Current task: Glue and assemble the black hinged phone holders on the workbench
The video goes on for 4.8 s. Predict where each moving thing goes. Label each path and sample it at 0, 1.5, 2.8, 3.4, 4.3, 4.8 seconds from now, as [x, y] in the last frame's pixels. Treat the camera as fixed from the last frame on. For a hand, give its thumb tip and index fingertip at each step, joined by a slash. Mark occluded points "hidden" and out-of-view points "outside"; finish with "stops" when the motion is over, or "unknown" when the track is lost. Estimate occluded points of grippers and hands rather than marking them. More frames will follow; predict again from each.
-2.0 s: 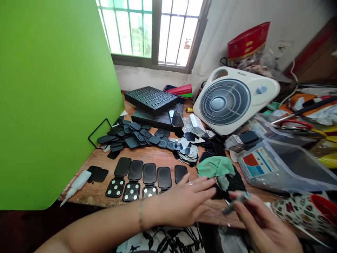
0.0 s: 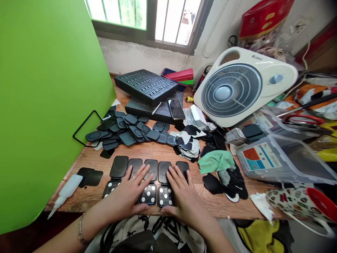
white glue bottle: [68, 188] [136, 177] [205, 195] [208, 194] [205, 194] [207, 192]
left hand: [144, 204]/[155, 176] [139, 175]/[141, 168] [183, 202]/[187, 182] [184, 202]/[185, 181] stops
right hand: [166, 207]/[166, 171] [158, 178]/[154, 168] [198, 194]/[198, 187] [201, 192]/[201, 186] [196, 193]/[197, 187] [200, 189]/[199, 185]

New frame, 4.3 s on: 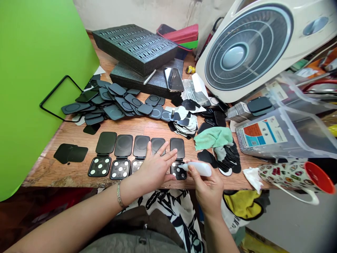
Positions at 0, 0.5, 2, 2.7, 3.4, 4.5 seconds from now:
white glue bottle: [199, 169] [201, 167] [185, 172] [174, 179] [155, 168] [132, 168]
left hand: [177, 177]/[180, 157] [177, 178]/[179, 157] [150, 179]/[156, 155] [152, 181]/[156, 157] [133, 178]/[140, 159] [116, 178]/[121, 156]
right hand: [190, 167]/[191, 162] [195, 164]/[194, 161] [178, 172]/[179, 164] [168, 179]/[170, 172] [146, 171]/[148, 163] [123, 172]/[123, 164]

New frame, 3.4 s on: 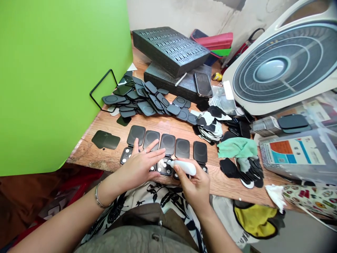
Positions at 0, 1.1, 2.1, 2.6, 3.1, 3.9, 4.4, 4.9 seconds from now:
white glue bottle: [184, 167] [165, 164] [144, 151] [158, 153] [135, 150] [102, 116] stops
thin black square cover plate: [112, 141] [112, 141] [112, 141] [112, 141] [112, 141] [112, 141] [111, 141] [195, 182]
left hand: [159, 173]/[168, 156] [144, 170]/[150, 150] [127, 163]/[130, 140] [126, 163]/[130, 140] [135, 160]/[136, 155] [101, 129]/[98, 119] [111, 145]/[104, 140] [193, 187]/[190, 180]
right hand: [176, 169]/[178, 162] [156, 166]/[157, 158] [134, 153]/[137, 148] [147, 154]/[149, 149] [140, 153]/[132, 150] [186, 147]/[184, 142] [186, 160]/[185, 152] [201, 184]/[197, 183]

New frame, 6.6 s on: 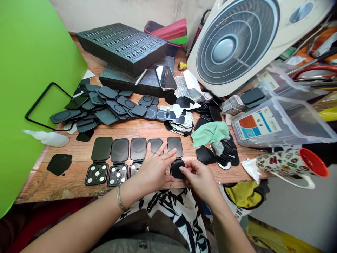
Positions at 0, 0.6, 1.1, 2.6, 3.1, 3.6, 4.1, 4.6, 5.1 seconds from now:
thin black square cover plate: hidden hidden hidden [165, 148] [147, 172] [154, 174] stops
left hand: [174, 178]/[180, 157] [174, 178]/[181, 156] [173, 177]/[180, 155] [165, 143]/[167, 142] [145, 165]/[152, 168] [139, 195]/[147, 192] [141, 196]/[149, 187] [142, 197]/[149, 187] [143, 198]/[149, 187]
right hand: [180, 166]/[182, 170] [182, 170]/[185, 163] [189, 153]/[184, 144] [172, 157]/[169, 143] [169, 178]/[159, 175] [158, 172]/[163, 175] [156, 171]/[162, 174] [157, 172]/[162, 174] [165, 190]/[153, 174]

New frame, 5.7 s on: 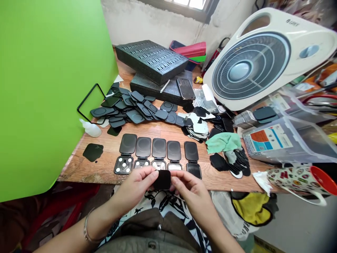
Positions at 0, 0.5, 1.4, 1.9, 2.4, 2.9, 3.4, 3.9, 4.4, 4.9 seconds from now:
thin black square cover plate: [162, 180] [157, 167] stops
left hand: [160, 171]/[158, 185] [150, 175]/[158, 156] [150, 175]/[158, 158] [152, 175]/[159, 155] [133, 175]/[142, 152] [134, 175]/[142, 152] [135, 176]/[142, 155] stops
right hand: [174, 177]/[170, 174] [160, 165]/[164, 170] [160, 167]/[165, 173] [196, 135]/[197, 128] [197, 135]/[196, 127] [194, 128]/[195, 130] [141, 166]/[148, 172] [141, 165]/[147, 171] [142, 166]/[148, 172] [148, 171]/[147, 165]

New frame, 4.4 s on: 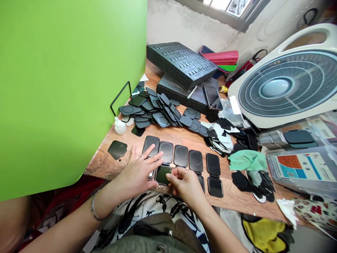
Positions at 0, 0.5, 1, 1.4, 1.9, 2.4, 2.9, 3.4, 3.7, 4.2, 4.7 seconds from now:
thin black square cover plate: hidden hidden hidden hidden hidden [243, 147] [171, 186] [147, 168] stops
left hand: [156, 180]/[166, 162] [157, 181]/[166, 162] [155, 180]/[167, 161] [157, 181]/[169, 159] [159, 175]/[169, 156] [157, 174]/[167, 155] [169, 186]/[164, 191] [139, 174]/[150, 151] stops
right hand: [166, 173]/[171, 180] [173, 180]/[171, 173] [165, 190]/[158, 174] [214, 147]/[217, 137] [219, 140]/[223, 139] [246, 144]/[242, 142] [177, 182]/[177, 186] [152, 168]/[155, 168] [151, 168]/[152, 169] [153, 167]/[151, 168] [160, 171]/[156, 164]

